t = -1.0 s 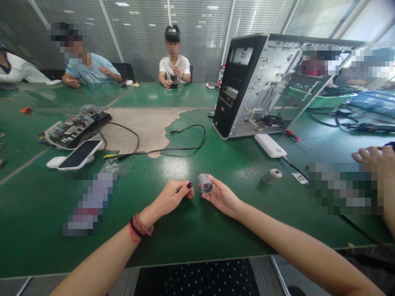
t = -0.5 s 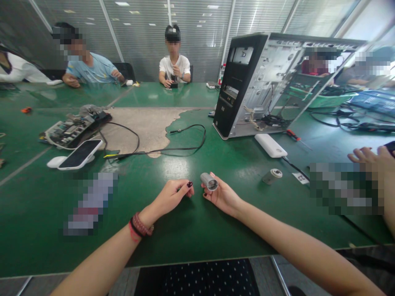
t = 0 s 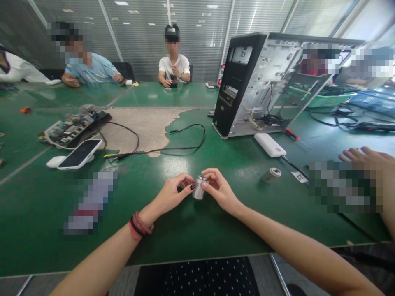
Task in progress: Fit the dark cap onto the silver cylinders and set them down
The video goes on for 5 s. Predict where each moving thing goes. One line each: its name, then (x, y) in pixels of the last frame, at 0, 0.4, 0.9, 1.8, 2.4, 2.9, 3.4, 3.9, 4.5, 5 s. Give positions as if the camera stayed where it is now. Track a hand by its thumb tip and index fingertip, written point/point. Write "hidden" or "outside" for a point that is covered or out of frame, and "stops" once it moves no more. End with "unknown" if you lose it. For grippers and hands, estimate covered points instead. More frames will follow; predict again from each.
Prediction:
silver metal cylinder: (200, 187) (197, 186) (196, 189) (193, 188) (191, 184) (192, 186) (189, 185) (194, 189) (258, 157) (262, 163)
small dark cap: hidden (197, 185) (197, 188) (201, 176) (202, 187) hidden hidden hidden (201, 188) (201, 188)
left hand: (195, 186)/(195, 186) (195, 194)/(195, 184) (194, 197)/(197, 185) (193, 194)/(195, 185) (193, 191)/(193, 182) (184, 192)/(192, 183) (181, 186)/(187, 186) stops
right hand: (203, 185)/(203, 176) (199, 194)/(197, 183) (198, 199)/(196, 182) (205, 181)/(200, 180) (204, 191)/(200, 187) (202, 189)/(199, 181) (189, 192)/(188, 182) (194, 196)/(193, 183) (256, 156)/(260, 154) (256, 153)/(260, 150)

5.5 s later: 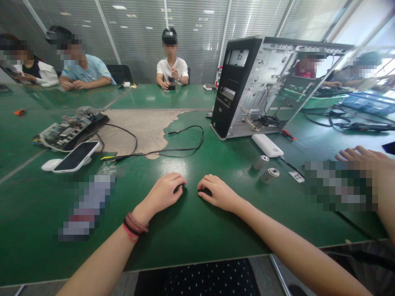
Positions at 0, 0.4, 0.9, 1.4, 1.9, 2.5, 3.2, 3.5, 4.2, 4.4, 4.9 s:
silver metal cylinder: (270, 176) (270, 176) (270, 176) (270, 176) (270, 176) (239, 176) (202, 182) (203, 182) (198, 185) (197, 187) (195, 187)
small dark cap: (199, 192) (225, 164) (266, 154) (263, 158) stops
small dark cap: (273, 172) (273, 172) (273, 172) (273, 172) (273, 172) (241, 170) hidden hidden hidden (198, 180) (196, 187)
left hand: (181, 186)/(186, 187) (181, 186)/(187, 187) (182, 188)/(187, 188) (182, 187)/(186, 189) (182, 189)/(187, 188) (182, 189)/(188, 186) (183, 187)/(187, 187) (182, 185)/(187, 187) (184, 186)/(190, 185) (187, 187)/(193, 184) (193, 195)/(198, 183)
right hand: (200, 194)/(199, 193) (228, 164)/(228, 165) (268, 155)/(267, 155) (264, 157)/(266, 157) (266, 177)/(279, 166) (237, 178)/(242, 164) (203, 172)/(198, 179) (202, 172)/(197, 183) (199, 185)/(200, 172) (196, 195)/(197, 178) (197, 195)/(196, 174)

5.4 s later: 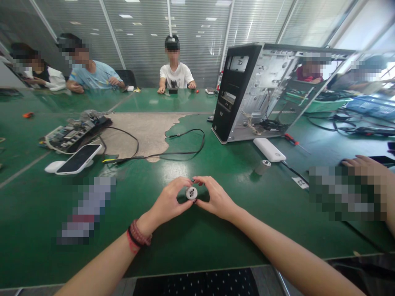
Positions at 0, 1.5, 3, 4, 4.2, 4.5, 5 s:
silver metal cylinder: (191, 194) (192, 194) (186, 201) (270, 179) stops
small dark cap: (192, 193) (193, 192) hidden (194, 197) (194, 197) (194, 197) (249, 167)
left hand: (192, 199)/(193, 189) (193, 199)/(196, 191) (173, 189)/(183, 187) (174, 191)/(181, 192) stops
right hand: (196, 200)/(193, 180) (198, 194)/(193, 191) (187, 207)/(183, 195) (267, 181)/(274, 174) (261, 179)/(274, 162) (201, 200)/(197, 193) (252, 172)/(249, 169)

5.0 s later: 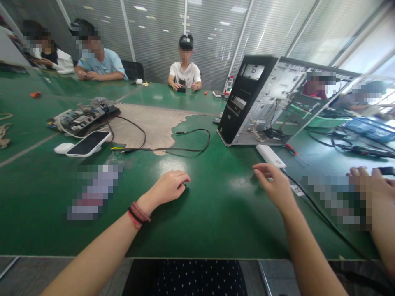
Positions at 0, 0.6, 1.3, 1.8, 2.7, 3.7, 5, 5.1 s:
silver metal cylinder: (264, 171) (264, 171) (264, 171) (264, 171) (210, 170) (201, 185) (209, 183) (209, 182)
small dark cap: (268, 167) (268, 167) (268, 167) (268, 167) (214, 169) (202, 184) hidden hidden
small dark cap: (254, 168) (273, 178) stops
left hand: (182, 184)/(189, 184) (181, 184)/(189, 185) (182, 184)/(189, 185) (183, 184)/(190, 185) (187, 183)/(193, 178) (200, 192)/(200, 186) (198, 181)/(194, 193) (198, 181)/(194, 193)
right hand: (255, 173)/(253, 170) (275, 178)/(275, 177) (274, 178)/(274, 177) (275, 178)/(275, 177) (213, 176)/(214, 168) (202, 194)/(203, 180) (211, 175)/(205, 180) (211, 176)/(205, 180)

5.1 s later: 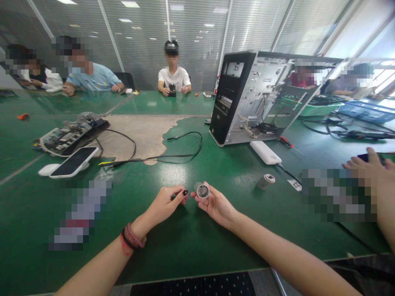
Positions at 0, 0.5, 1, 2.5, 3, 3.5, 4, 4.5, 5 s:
silver metal cylinder: (202, 190) (205, 188) (196, 196) (186, 193) (187, 194) (190, 199) (189, 195) stops
small dark cap: hidden hidden hidden (187, 193) (188, 192) (191, 197) (197, 186) (195, 198) (196, 199)
left hand: (188, 191)/(186, 204) (189, 192)/(187, 204) (190, 196)/(192, 191) (187, 198)/(190, 188) (188, 201)/(189, 191) (193, 205)/(193, 196) (191, 203)/(191, 193) (188, 203)/(189, 191) (174, 195)/(181, 194)
right hand: (203, 183)/(196, 188) (207, 182)/(199, 189) (200, 194)/(203, 185) (204, 189)/(201, 184) (201, 192)/(197, 189) (193, 198)/(188, 195) (201, 190)/(196, 188) (200, 203)/(193, 200) (186, 206)/(186, 190)

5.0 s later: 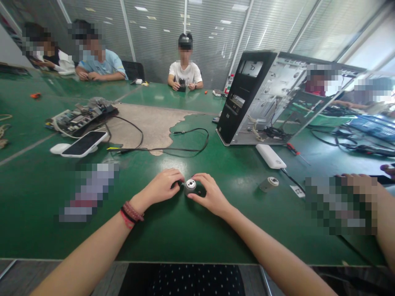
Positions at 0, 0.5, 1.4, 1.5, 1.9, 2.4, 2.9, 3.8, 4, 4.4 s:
silver metal cylinder: (190, 187) (219, 168) (263, 172) stops
silver metal cylinder: (268, 184) (268, 184) (268, 184) (268, 184) (268, 184) (268, 184) (268, 184) (268, 185) (269, 185) (209, 181)
small dark cap: (199, 191) (200, 193) (200, 193) (200, 193) (199, 192) (271, 163) (266, 168) stops
small dark cap: (273, 181) (273, 181) (273, 181) (273, 181) (273, 181) hidden hidden (272, 181) (272, 181) (213, 174)
left hand: (178, 185)/(185, 185) (177, 183)/(184, 185) (179, 185)/(185, 187) (178, 185)/(185, 187) (179, 185)/(185, 186) (178, 185)/(186, 187) (179, 185)/(186, 187) (181, 189)/(187, 192) (181, 191)/(187, 193) (179, 189)/(187, 189)
right hand: (189, 196)/(190, 182) (218, 174)/(221, 163) (258, 169)/(264, 163) (247, 165)/(252, 158) (200, 197)/(199, 194) (272, 164)/(271, 163) (268, 169)/(268, 170) (267, 186)/(276, 178) (266, 186)/(273, 178) (213, 183)/(215, 172)

